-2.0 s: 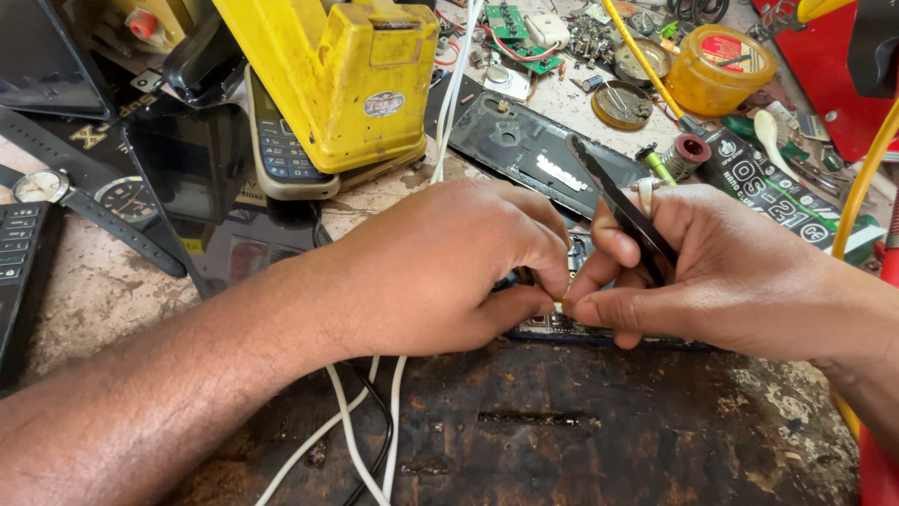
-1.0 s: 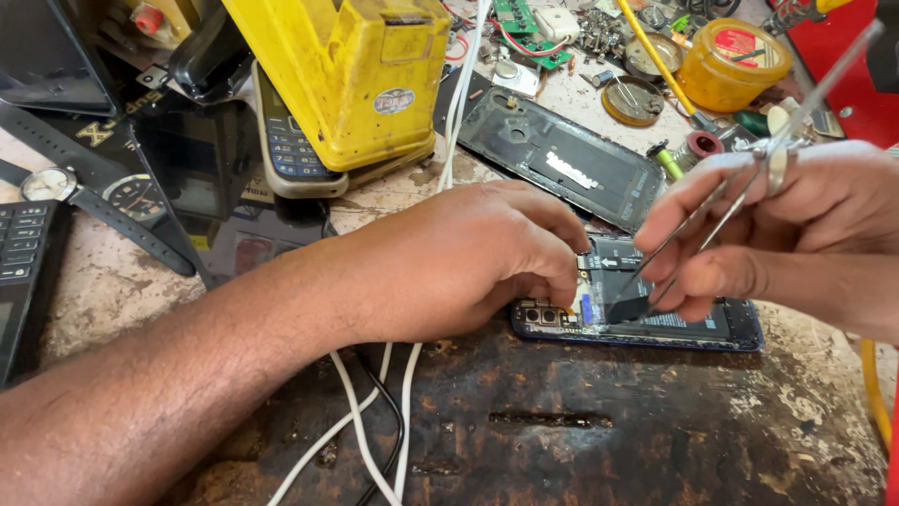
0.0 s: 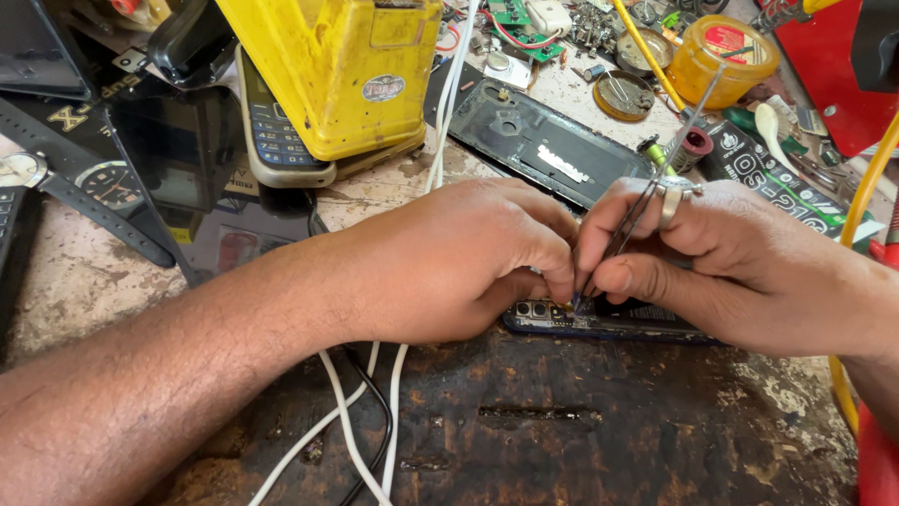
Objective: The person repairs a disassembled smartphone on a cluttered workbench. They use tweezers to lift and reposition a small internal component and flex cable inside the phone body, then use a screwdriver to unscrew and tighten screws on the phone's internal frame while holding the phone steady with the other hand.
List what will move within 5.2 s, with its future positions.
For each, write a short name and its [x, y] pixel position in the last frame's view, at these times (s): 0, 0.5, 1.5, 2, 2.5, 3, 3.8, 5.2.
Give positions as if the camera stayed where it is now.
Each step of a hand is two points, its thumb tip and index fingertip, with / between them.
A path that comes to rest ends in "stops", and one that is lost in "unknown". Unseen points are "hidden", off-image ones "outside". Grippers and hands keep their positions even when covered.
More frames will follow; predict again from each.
metal tweezers: [655, 183] [659, 185] [656, 373] [679, 374] [657, 404] [637, 408] [672, 300] [628, 300]
left hand: [534, 306]/[561, 302] [554, 319]/[560, 304] [556, 313]/[560, 300] [547, 308]/[559, 304] [557, 307]/[570, 302] [541, 269]/[567, 247] [487, 284]/[516, 195] [512, 289]/[519, 203]
right hand: [606, 278]/[600, 280] [611, 284]/[604, 279] [652, 330]/[592, 322] [649, 336]/[585, 316] [637, 349]/[581, 318] [654, 362]/[563, 312] [630, 288]/[617, 270] [604, 318]/[593, 263]

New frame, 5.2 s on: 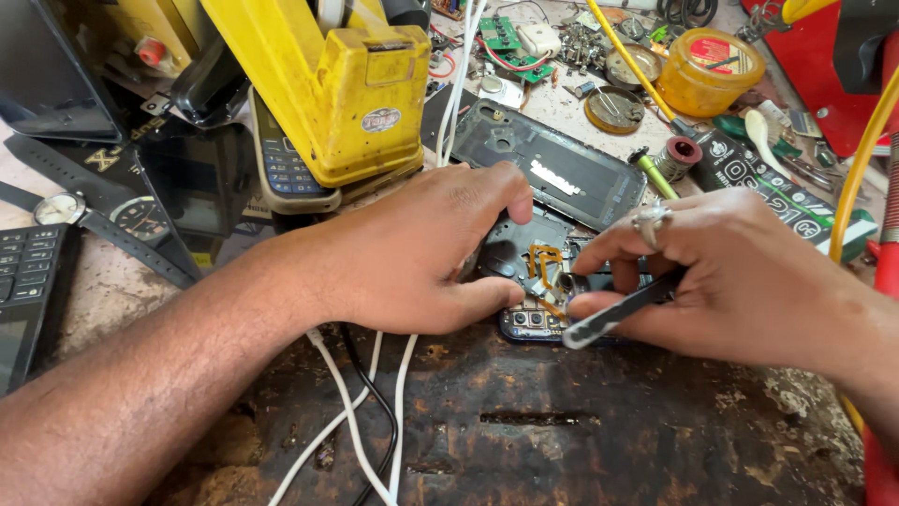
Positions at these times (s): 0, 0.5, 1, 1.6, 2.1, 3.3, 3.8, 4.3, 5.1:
metal tweezers: [628, 305] [620, 287] [604, 280] [636, 254] [615, 316] [617, 331] [618, 348] [617, 354] [614, 334]
black inner cover plate with orange flex cable: [525, 250] [524, 264] [523, 274] [539, 284] [535, 284] [531, 299] stops
left hand: [511, 298]/[515, 216] [519, 328]/[528, 199] [530, 339]/[533, 198] [542, 369]/[551, 191] [525, 337]/[543, 170] [527, 301]/[542, 166] [507, 298]/[497, 268] [520, 316]/[507, 266] [505, 349]/[504, 284]
right hand: [605, 323]/[592, 270] [589, 325]/[574, 247] [574, 306]/[567, 254] [600, 277]/[580, 221] [575, 347]/[544, 208] [561, 344]/[541, 206] [576, 351]/[551, 154] [578, 351]/[556, 145] [566, 357]/[532, 158]

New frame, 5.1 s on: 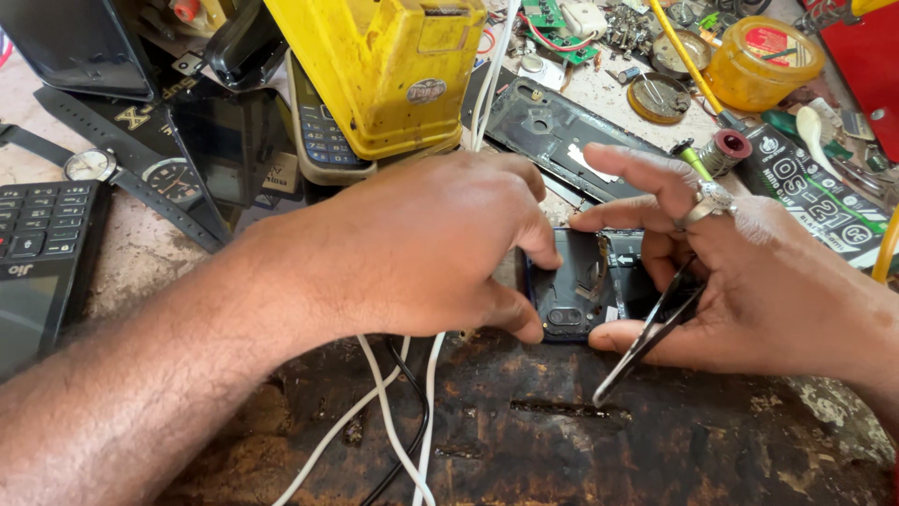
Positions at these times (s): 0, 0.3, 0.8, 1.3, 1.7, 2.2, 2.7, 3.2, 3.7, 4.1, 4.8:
opened blue smartphone: [632, 282] [637, 284] [615, 276] [633, 269] [633, 269] [650, 289] [664, 277] [638, 249] [600, 248] [610, 257] [627, 269]
metal tweezers: [650, 329] [649, 321] [692, 387] [647, 411] [627, 434] [675, 181] [656, 163] hidden hidden hidden hidden
black inner cover plate with orange flex cable: [569, 284] [572, 282] [571, 284] [565, 281] [567, 282] [568, 284] [588, 265] [584, 184] [597, 147] [624, 153] [638, 173]
left hand: [539, 336]/[540, 271] [549, 315]/[529, 265] [557, 319]/[540, 268] [562, 317]/[555, 261] [557, 318]/[556, 260] [555, 363]/[553, 202] [575, 332]/[597, 176] [555, 234]/[596, 82] [554, 139]/[586, 144] [602, 160]/[619, 147] [602, 157]/[637, 159]
right hand: [596, 348]/[577, 143] [618, 333]/[631, 236] [650, 357]/[626, 334] [641, 361]/[590, 336] [623, 363]/[584, 336] [691, 210]/[694, 175] [692, 191]/[697, 128] [664, 203]/[626, 156] [691, 164]/[646, 148] [721, 134]/[672, 128] [712, 155]/[674, 140]

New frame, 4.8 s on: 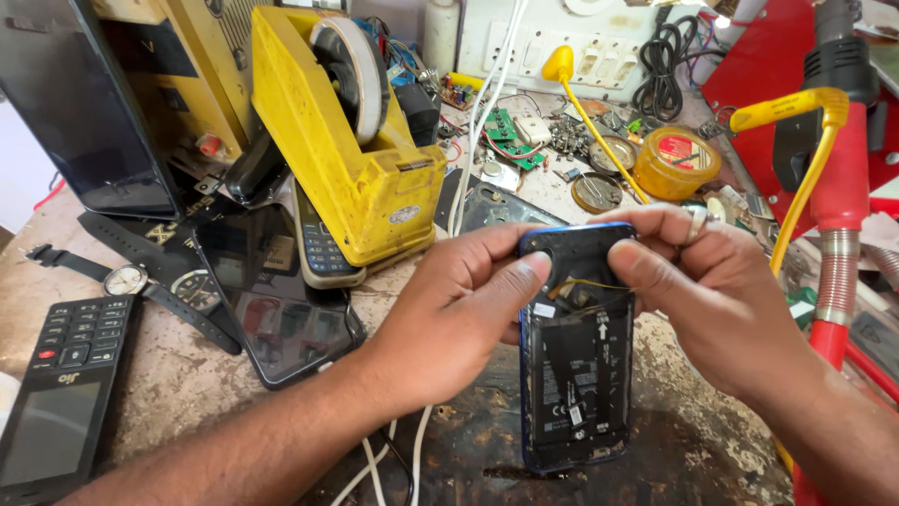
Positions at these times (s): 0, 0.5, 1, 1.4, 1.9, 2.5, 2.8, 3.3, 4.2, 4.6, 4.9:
opened blue smartphone: [576, 347] [587, 358] [574, 347] [565, 347] [573, 339] [577, 343] [579, 335] [577, 347] [565, 337] [564, 332] [558, 330]
black inner cover plate with orange flex cable: [577, 270] [590, 288] [588, 272] [582, 273] [592, 273] [600, 277] [601, 274] [583, 274] [582, 265] [583, 260] [573, 259]
left hand: [543, 267]/[573, 262] [547, 278]/[583, 266] [548, 283]/[553, 271] [544, 275]/[554, 270] [556, 276]/[565, 264] [562, 286]/[578, 261] [557, 279]/[577, 249] [554, 297]/[572, 269] [550, 294]/[571, 258] [543, 287]/[560, 255] [531, 283]/[550, 250]
right hand: [634, 252]/[606, 236] [626, 269]/[602, 253] [600, 242]/[574, 228] [593, 238]/[569, 224] [602, 230]/[582, 220] [588, 252]/[584, 228] [589, 245]/[585, 219] [580, 241]/[576, 229] [592, 235]/[572, 224] [626, 216]/[577, 213] [611, 245]/[588, 222]

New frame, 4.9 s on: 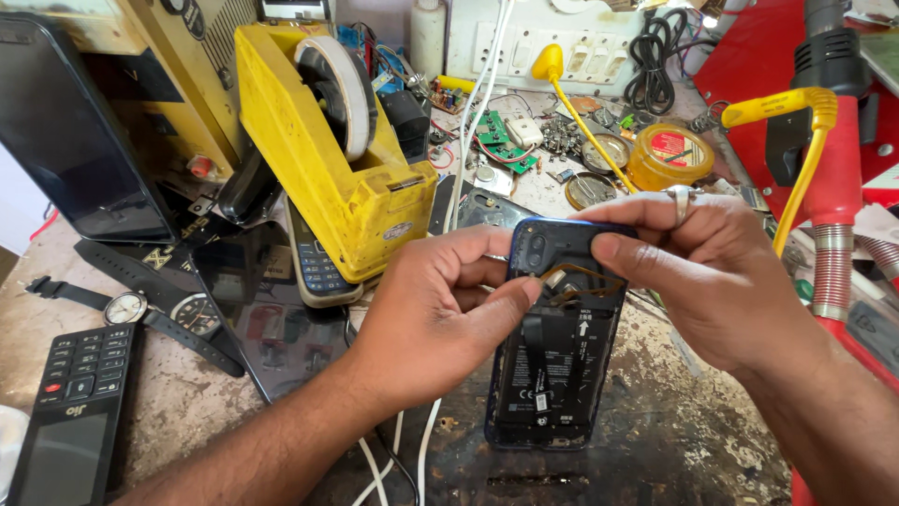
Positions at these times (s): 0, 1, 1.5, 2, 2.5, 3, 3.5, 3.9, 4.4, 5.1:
opened blue smartphone: [556, 335] [540, 296] [542, 296] [551, 309] [541, 308] [546, 306] [544, 307] [537, 305] [535, 308] [554, 319]
black inner cover plate with orange flex cable: [569, 264] [542, 220] [542, 221] [550, 231] [539, 227] [546, 227] [542, 230] [539, 229] [537, 235] [545, 241]
left hand: [529, 291]/[546, 258] [497, 253]/[514, 218] [503, 260]/[522, 220] [509, 264]/[528, 231] [496, 253]/[516, 221] [506, 269]/[526, 210] [500, 258]/[521, 224] [501, 260]/[516, 209] [504, 274]/[515, 244] [518, 277]/[526, 255]
right hand: [605, 248]/[583, 225] [617, 247]/[578, 222] [602, 244]/[577, 224] [603, 226]/[578, 222] [598, 259]/[561, 205] [598, 254]/[573, 219] [594, 256]/[567, 223] [584, 259]/[559, 224] [571, 273]/[553, 230] [586, 272]/[562, 232]

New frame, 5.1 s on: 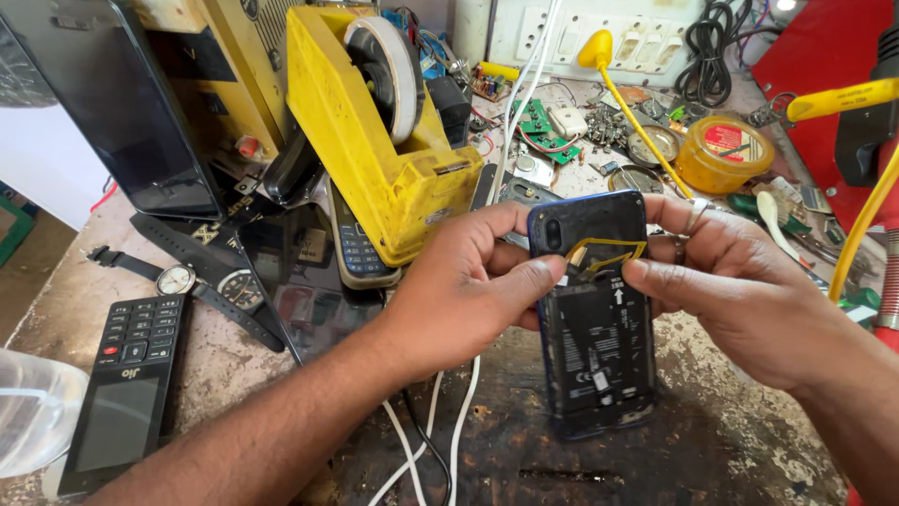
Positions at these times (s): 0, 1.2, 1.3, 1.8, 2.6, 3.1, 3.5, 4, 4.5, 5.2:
opened blue smartphone: [594, 313] [614, 411] [613, 413] [620, 403] [602, 360] stops
green screwdriver: hidden [675, 256] [675, 256] [694, 284] [648, 241] [622, 237] [609, 241] [617, 236] [657, 227] [667, 236]
black inner cover plate with orange flex cable: [589, 233] [536, 392] [536, 393] [544, 385] [530, 349] [533, 352] [529, 358] [535, 351] [538, 324] [545, 369]
left hand: [560, 267]/[568, 247] [528, 467]/[540, 360] [517, 465]/[527, 355] [534, 433]/[550, 337] [535, 348]/[525, 315] [540, 350]/[530, 325] [546, 344]/[536, 330] [534, 411]/[528, 321] [576, 354]/[564, 292] [584, 335]/[570, 313]
right hand: [629, 267]/[605, 225] [576, 357]/[572, 324] [572, 358]/[571, 326] [680, 266]/[696, 244] [657, 237]/[686, 166] [612, 276]/[656, 186] [596, 280]/[648, 199] [605, 276]/[668, 187] [638, 258]/[720, 147] [638, 276]/[652, 233]

